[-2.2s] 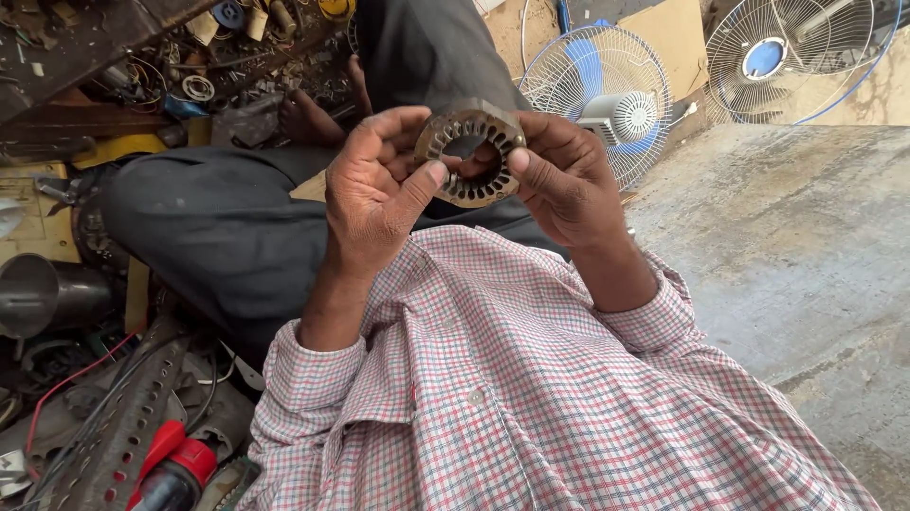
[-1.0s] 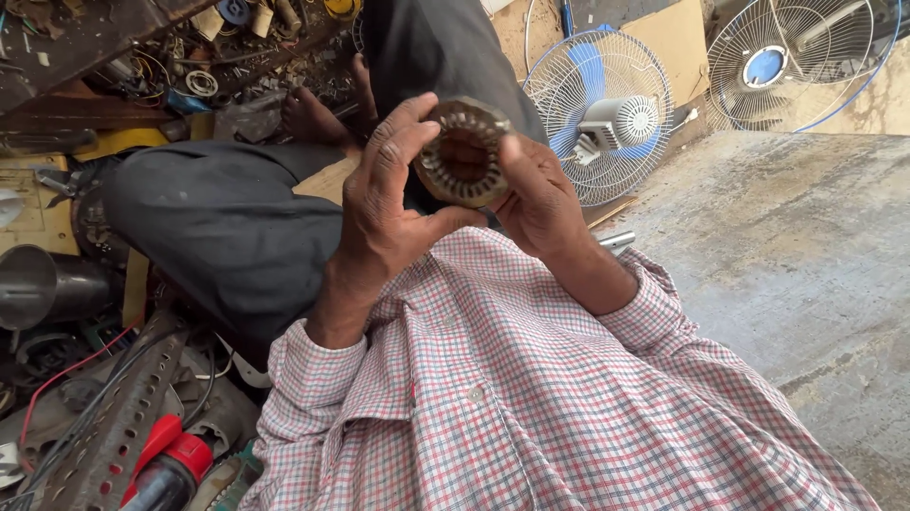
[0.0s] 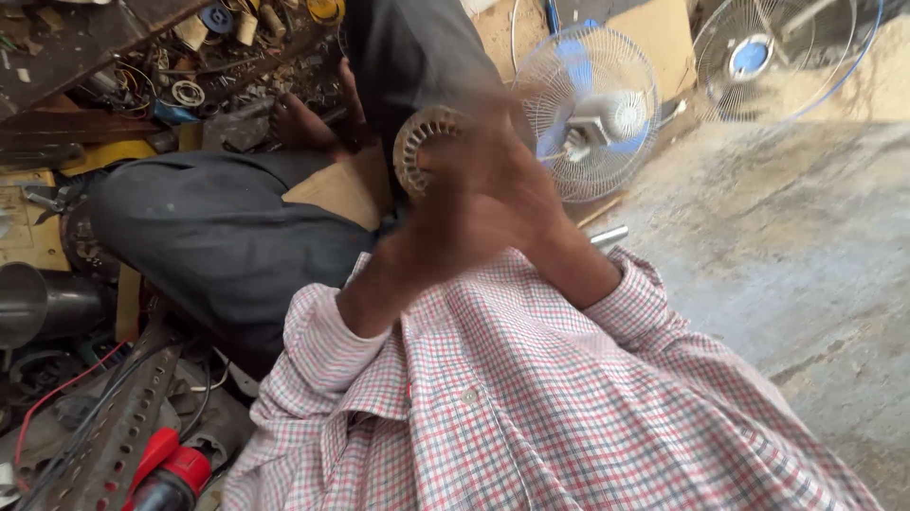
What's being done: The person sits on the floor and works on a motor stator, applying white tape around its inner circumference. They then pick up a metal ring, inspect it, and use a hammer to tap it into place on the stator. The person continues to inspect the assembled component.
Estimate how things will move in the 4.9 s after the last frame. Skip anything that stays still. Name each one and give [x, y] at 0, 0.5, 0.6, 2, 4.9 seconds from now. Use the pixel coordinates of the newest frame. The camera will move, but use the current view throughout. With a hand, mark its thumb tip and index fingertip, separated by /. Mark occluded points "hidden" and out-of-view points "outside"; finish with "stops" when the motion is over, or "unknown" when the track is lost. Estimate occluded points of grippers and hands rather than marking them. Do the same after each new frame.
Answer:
slotted metal stator ring: [438, 153] [440, 163] [445, 168] [425, 186] hidden
left hand: [511, 179]/[498, 121] [423, 146]/[418, 108] [435, 163]/[424, 120] [407, 210]/[388, 149] unknown
right hand: [510, 112]/[436, 121] [472, 147]/[446, 142] [469, 165]/[451, 148] [463, 178]/[454, 149] outside

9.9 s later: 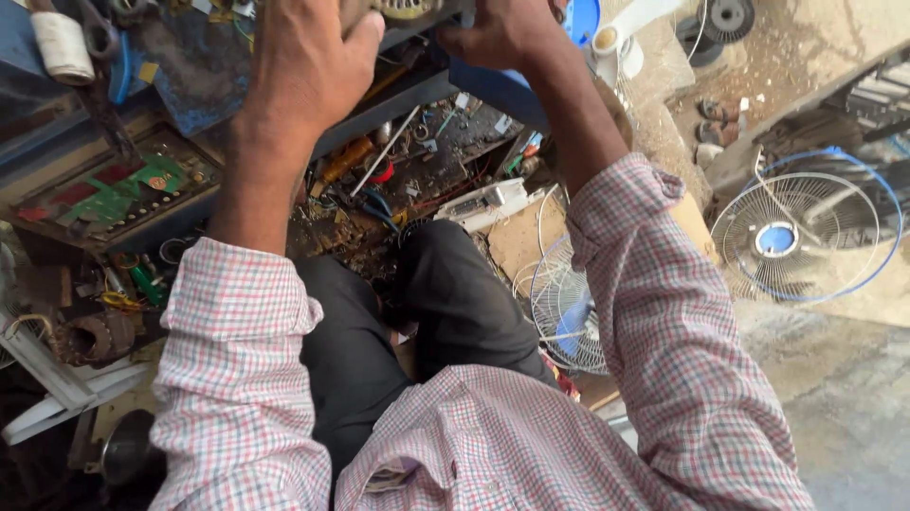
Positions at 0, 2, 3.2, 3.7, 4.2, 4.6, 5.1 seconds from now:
slotted metal stator ring: hidden [514, 327] [410, 483] [412, 482] [406, 492] [405, 476] [405, 434]

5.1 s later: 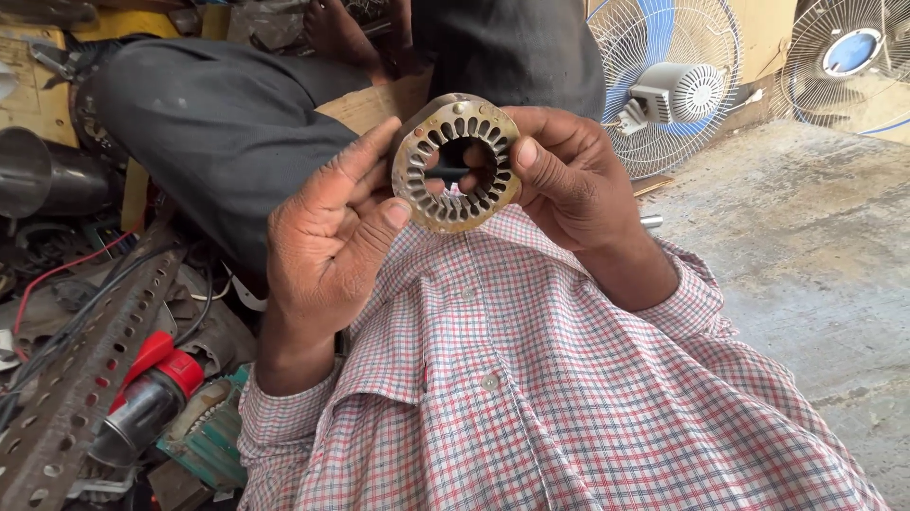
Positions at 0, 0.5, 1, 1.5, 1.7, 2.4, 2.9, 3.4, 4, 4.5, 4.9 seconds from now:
slotted metal stator ring: [455, 165] [457, 172] [462, 172] [425, 155] [442, 167] [417, 140] [429, 158] [434, 137] [463, 149] [433, 135] [424, 147]
left hand: [402, 203]/[389, 128] [413, 206]/[407, 177] [472, 248]/[395, 151] [456, 193]/[354, 119] [442, 188]/[381, 171] [393, 181]/[366, 109] [395, 189]/[368, 135] [400, 168]/[374, 99] [430, 181]/[405, 117] [373, 165]/[379, 121] [380, 175]/[373, 104]
right hand: [529, 148]/[486, 125] [536, 151]/[458, 111] [533, 113]/[444, 116] [497, 157]/[476, 104] [489, 174]/[481, 116] [490, 190]/[468, 135] [481, 203]/[472, 149] [482, 194]/[472, 138] [476, 181]/[477, 131] [500, 158]/[464, 98] [486, 196]/[465, 117]

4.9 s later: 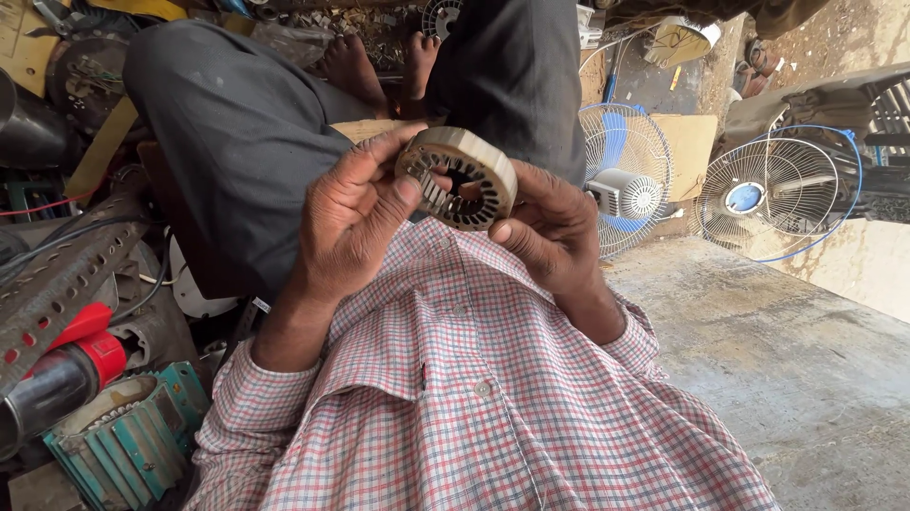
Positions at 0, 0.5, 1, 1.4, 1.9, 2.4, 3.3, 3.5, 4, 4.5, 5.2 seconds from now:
slotted metal stator ring: [456, 179] [387, 207] [361, 198] [361, 197] [362, 198] [433, 194] [480, 214] [478, 202] [475, 176] [429, 156] [435, 180]
left hand: [415, 192]/[421, 134] [261, 154]/[425, 107] [199, 176]/[404, 90] [220, 200]/[396, 86] [226, 198]/[394, 88] [474, 233]/[425, 111] [468, 288]/[446, 174] [466, 278]/[442, 173] [459, 235]/[449, 194] [379, 175]/[375, 145] [404, 193]/[385, 163]
right hand: [498, 232]/[495, 164] [511, 168]/[511, 141] [448, 184]/[441, 154] [445, 179]/[437, 149] [444, 185]/[435, 153] [495, 163]/[422, 139] [579, 151]/[434, 132] [566, 143]/[439, 119] [558, 143]/[467, 109] [468, 195]/[461, 162] [481, 201]/[479, 158]

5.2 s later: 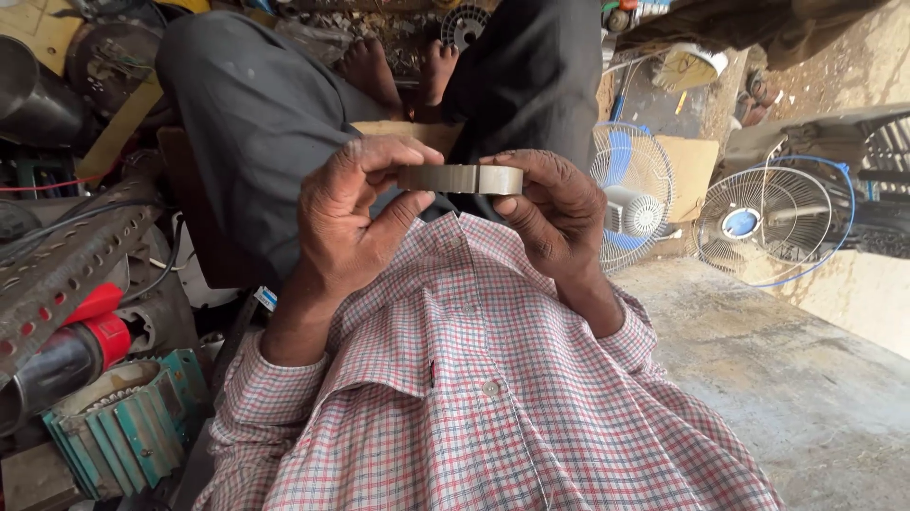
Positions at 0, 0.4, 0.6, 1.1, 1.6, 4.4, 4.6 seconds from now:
slotted metal stator ring: [461, 179] [465, 174] [458, 167] outside outside outside hidden
left hand: [429, 191]/[415, 159] [454, 193]/[442, 158] [457, 181]/[439, 137] [338, 108]/[326, 75] [332, 107]/[332, 69] outside [353, 35]/[344, 22]
right hand: [504, 203]/[506, 161] [464, 196]/[477, 159] [476, 184]/[481, 152] outside outside [413, 96]/[409, 64] [399, 3]/outside

